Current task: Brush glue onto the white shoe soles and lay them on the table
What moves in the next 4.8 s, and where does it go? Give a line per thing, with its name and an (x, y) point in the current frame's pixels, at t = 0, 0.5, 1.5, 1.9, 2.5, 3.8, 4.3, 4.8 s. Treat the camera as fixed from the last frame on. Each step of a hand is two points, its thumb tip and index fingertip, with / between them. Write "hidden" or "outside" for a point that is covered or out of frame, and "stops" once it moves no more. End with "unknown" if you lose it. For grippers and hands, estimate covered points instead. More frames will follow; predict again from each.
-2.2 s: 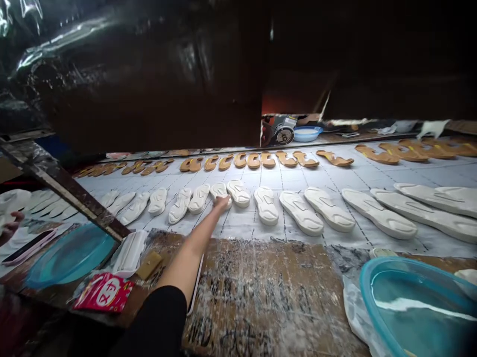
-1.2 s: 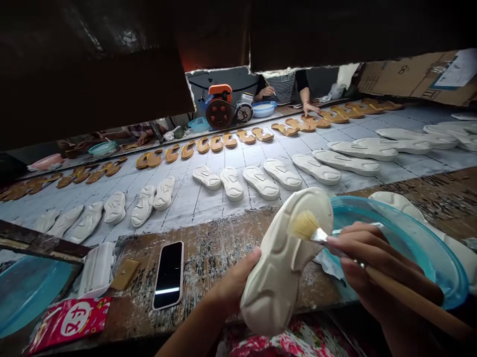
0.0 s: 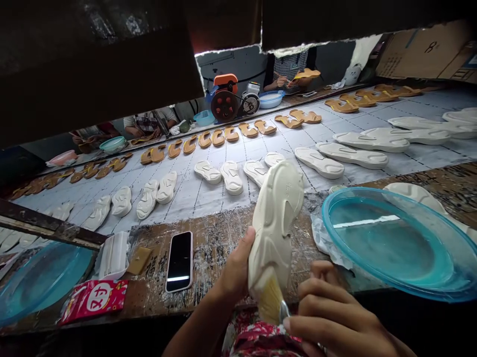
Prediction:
white shoe sole: (274, 233) (279, 241) (264, 224) (251, 216) (264, 248) hidden (242, 220) (264, 232)
wooden-handled glue brush: (287, 319) (358, 290) (351, 294) (422, 273) (427, 244) (349, 294) (296, 312) (313, 314)
left hand: (253, 226)/(281, 239) (257, 233)/(288, 246) (243, 219)/(272, 216) (238, 215)/(259, 209) (255, 232)/(288, 235) unknown
right hand: (307, 326)/(298, 327) (313, 261)/(303, 257) (316, 284)/(306, 275) (381, 253)/(377, 259) (377, 239)/(380, 249) (334, 327)/(320, 300) (298, 311)/(279, 308) (327, 314)/(315, 317)

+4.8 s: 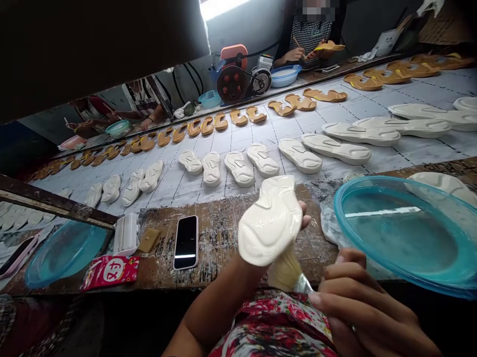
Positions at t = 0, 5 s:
white shoe sole: (271, 220) (137, 183)
wooden-handled glue brush: (320, 304) (425, 232)
right hand: (335, 306)/(324, 308) (378, 228)/(377, 237)

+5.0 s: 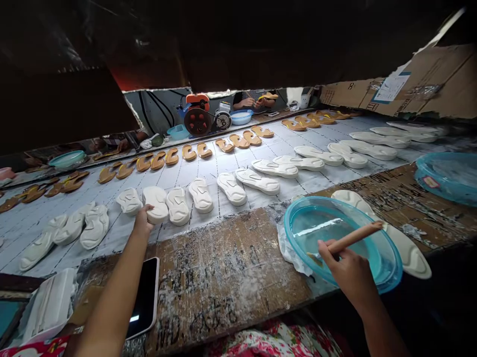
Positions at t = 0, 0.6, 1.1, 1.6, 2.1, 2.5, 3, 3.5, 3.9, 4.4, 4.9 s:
white shoe sole: hidden (251, 245) (254, 263) (247, 248) (243, 244) (243, 245) (226, 238) (230, 231) (221, 225) (227, 261) (247, 254)
wooden-handled glue brush: (347, 241) (328, 260) (321, 252) (289, 300) (288, 315) (296, 296) (305, 325) (298, 304) (362, 274) (360, 235) (296, 310)
right hand: (317, 243)/(321, 250) (311, 253)/(302, 244) (306, 248)/(292, 237) (275, 294)/(264, 290) (279, 310)/(265, 302) (268, 273)/(255, 268) (286, 301)/(272, 300) (274, 296)/(260, 290) (318, 258)/(313, 258) (321, 241)/(328, 251) (264, 296)/(251, 291)

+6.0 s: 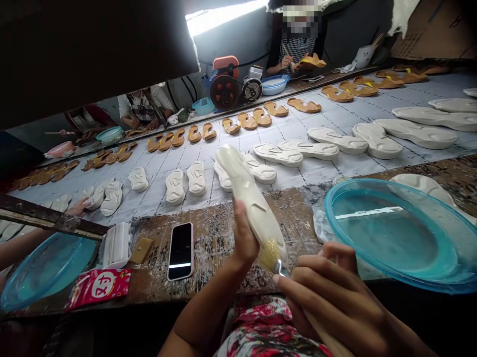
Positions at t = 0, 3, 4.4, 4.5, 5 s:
white shoe sole: (196, 178) (192, 180) (297, 248) (292, 241) (290, 234)
wooden-handled glue brush: (309, 315) (420, 220) (407, 241) (395, 257) (344, 306)
right hand: (299, 293)/(283, 284) (374, 218)/(377, 237) (375, 231)/(365, 223) (372, 241)/(355, 237) (332, 299)/(311, 283)

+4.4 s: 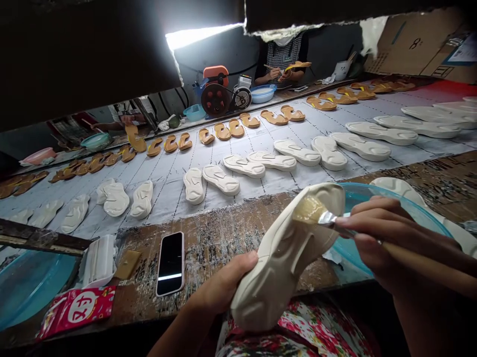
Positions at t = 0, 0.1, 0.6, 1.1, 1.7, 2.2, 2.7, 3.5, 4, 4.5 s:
white shoe sole: (285, 256) (281, 249) (279, 241) (275, 234) (264, 229) (243, 219) (244, 217) (255, 249) (273, 236) (269, 222)
wooden-handled glue brush: (384, 246) (374, 262) (331, 314) (350, 275) (363, 288) (330, 319) (318, 318) (411, 231) (340, 293) (344, 305)
left hand: (257, 251)/(276, 269) (261, 254)/(281, 274) (255, 245)/(280, 260) (249, 237)/(274, 260) (236, 234)/(255, 241) (223, 222)/(254, 213) (227, 219)/(250, 211) (242, 229)/(274, 233) (253, 214)/(292, 220) (261, 219)/(271, 233)
right hand: (357, 236)/(346, 230) (353, 247)/(338, 243) (320, 307)/(300, 292) (328, 273)/(314, 261) (319, 270)/(308, 266) (302, 290)/(289, 282) (280, 287)/(274, 287) (365, 229)/(365, 241) (302, 276)/(290, 274) (311, 287)/(298, 283)

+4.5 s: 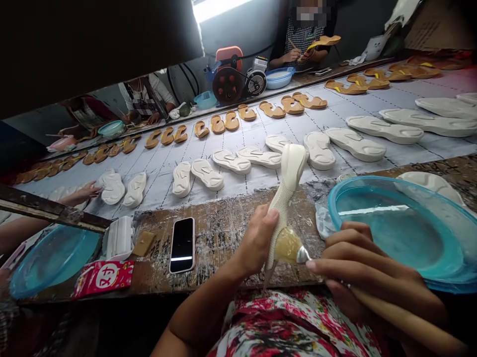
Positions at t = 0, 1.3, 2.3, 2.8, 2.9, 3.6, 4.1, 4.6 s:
white shoe sole: (283, 210) (265, 217) (147, 183) (144, 180) stops
white shoe sole: (207, 175) (207, 175) (207, 175) (193, 171) (196, 171) (255, 202) (289, 223) (301, 242)
wooden-handled glue brush: (361, 296) (361, 276) hidden hidden hidden (453, 227) (438, 240) (426, 245)
left hand: (274, 207)/(283, 223) (239, 196)/(284, 192) (159, 183)/(169, 179) (194, 169)/(193, 170) (193, 170)/(195, 171) (242, 211)/(264, 205) (277, 226)/(290, 223) (281, 236)/(303, 253)
right hand: (325, 276)/(312, 271) (328, 273)/(319, 260) unknown

